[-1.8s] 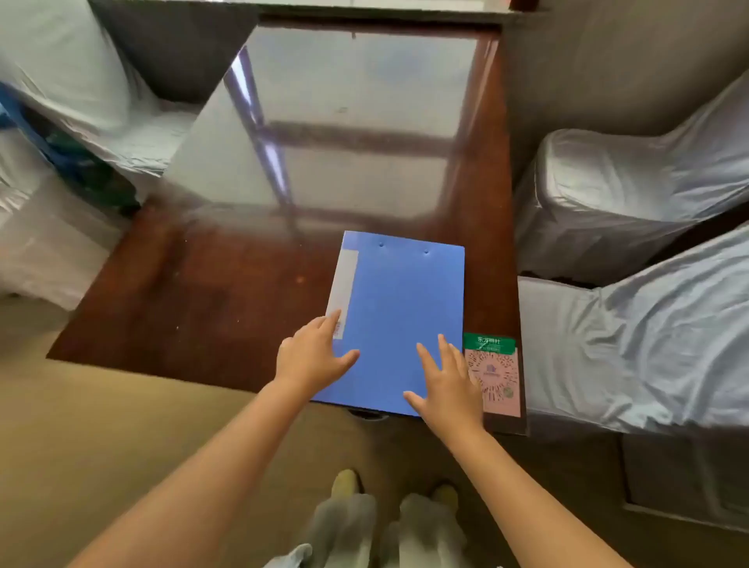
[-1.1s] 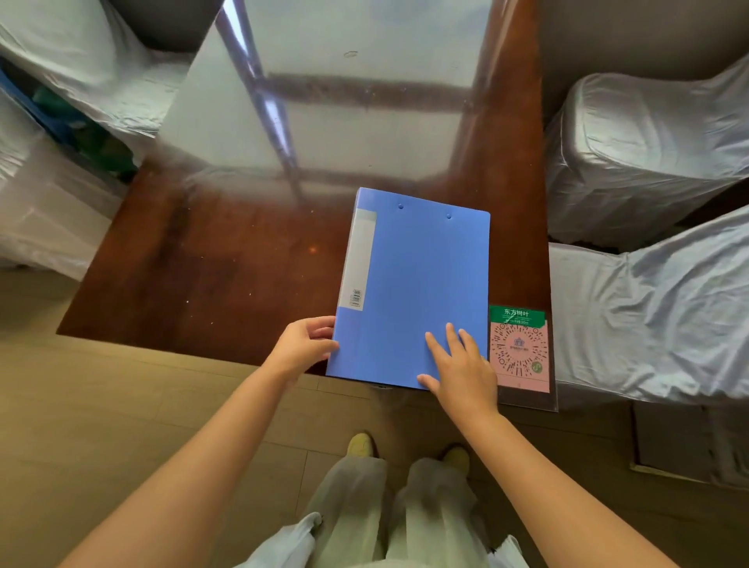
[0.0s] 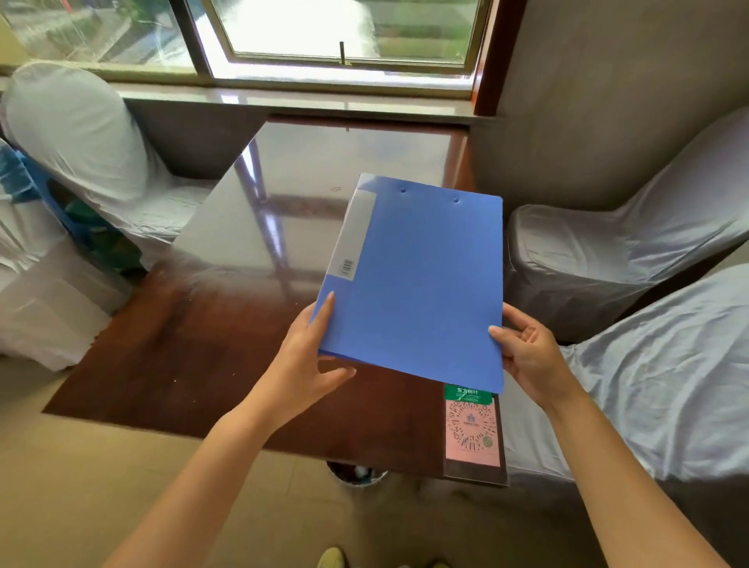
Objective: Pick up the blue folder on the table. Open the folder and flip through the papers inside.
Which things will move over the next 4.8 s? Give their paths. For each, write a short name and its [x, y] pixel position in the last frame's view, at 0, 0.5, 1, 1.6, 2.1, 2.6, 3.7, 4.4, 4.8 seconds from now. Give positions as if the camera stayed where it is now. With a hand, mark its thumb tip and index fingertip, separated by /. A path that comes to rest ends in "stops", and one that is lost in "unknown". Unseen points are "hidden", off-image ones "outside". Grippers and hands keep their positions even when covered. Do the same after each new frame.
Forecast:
blue folder: [419, 279] [406, 285] [397, 284] [349, 272] [346, 267] [343, 266] [333, 253] [326, 254] [322, 261]
clipped paper menu pages: hidden hidden [422, 293] [449, 275] [444, 271] [431, 252] [378, 251] [364, 253] [364, 260]
left hand: [348, 371]/[333, 287] [310, 342]/[305, 297] [304, 317]/[320, 295] [320, 354]/[313, 325] [317, 360]/[309, 335] [317, 361]/[311, 334] [319, 363]/[313, 333] [304, 368]/[295, 334] [307, 379]/[298, 346]
right hand: [487, 326]/[481, 301] [486, 318]/[475, 291] [493, 334]/[493, 299] [524, 337]/[519, 293] [520, 336]/[516, 305] [512, 283]/[484, 283] [507, 319]/[543, 256] [527, 331]/[529, 326] [580, 277]/[553, 250]

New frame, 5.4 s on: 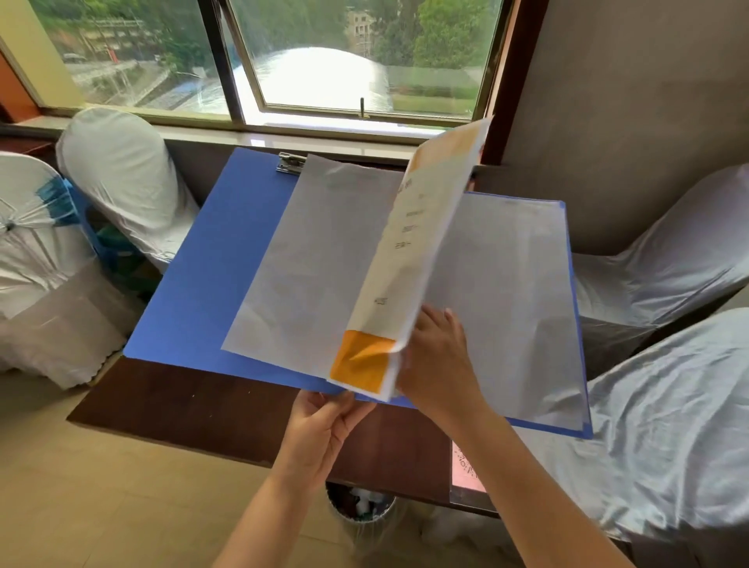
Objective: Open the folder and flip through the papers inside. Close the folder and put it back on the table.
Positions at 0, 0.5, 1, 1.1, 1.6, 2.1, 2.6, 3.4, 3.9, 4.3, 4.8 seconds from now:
blue folder: [374, 290] [371, 291] [361, 280] [362, 280] [355, 284] [371, 288] [369, 286] [353, 286] [366, 272] [429, 295] [423, 314]
clipped paper menu pages: [400, 281] [409, 290] [394, 278] [395, 278] [393, 279] [411, 286] [409, 283] [390, 282] [387, 272] hidden hidden
left hand: [350, 390]/[351, 364] [349, 389]/[348, 357] [333, 380]/[328, 349] [334, 381]/[329, 349] [334, 380]/[328, 346] [348, 383]/[344, 346] [351, 384]/[347, 347] [328, 386]/[323, 356] [328, 378]/[334, 358] [319, 361]/[334, 347] [321, 373]/[325, 362]
right hand: [385, 354]/[393, 309] [429, 335]/[442, 287] [540, 360]/[534, 341] [537, 357]/[536, 350] [556, 294]/[551, 271] [390, 347]/[393, 279] [376, 345]/[380, 305] [540, 362]/[536, 328] [522, 364]/[524, 328] [527, 366]/[518, 322] [525, 381]/[512, 357]

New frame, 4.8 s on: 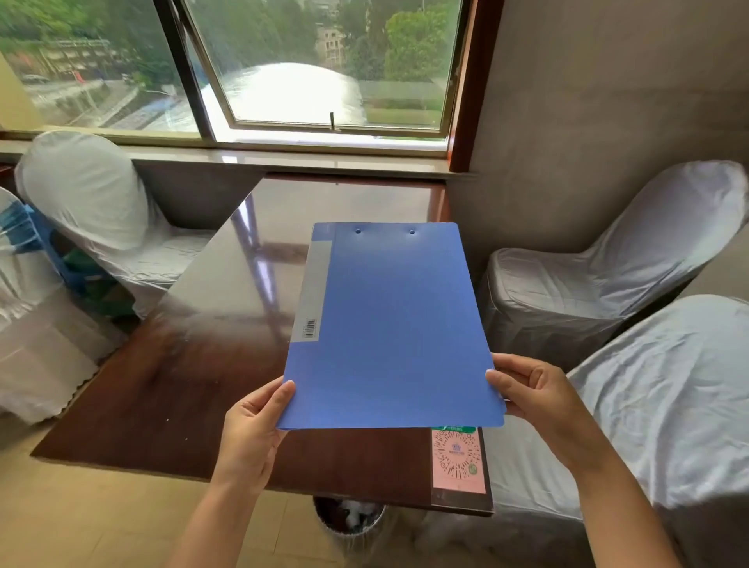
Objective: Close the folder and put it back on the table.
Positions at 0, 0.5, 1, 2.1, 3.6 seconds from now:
blue folder: [390, 320] [383, 358] [355, 404] [364, 405] [364, 405]
left hand: [291, 385]/[296, 374] [296, 414]/[304, 400] [283, 455]/[289, 441] [299, 516]/[318, 473] [307, 512]/[326, 471]
right hand: [486, 378]/[474, 356] [456, 408]/[455, 402] [416, 455]/[417, 459] [395, 522]/[397, 480] [403, 518]/[403, 479]

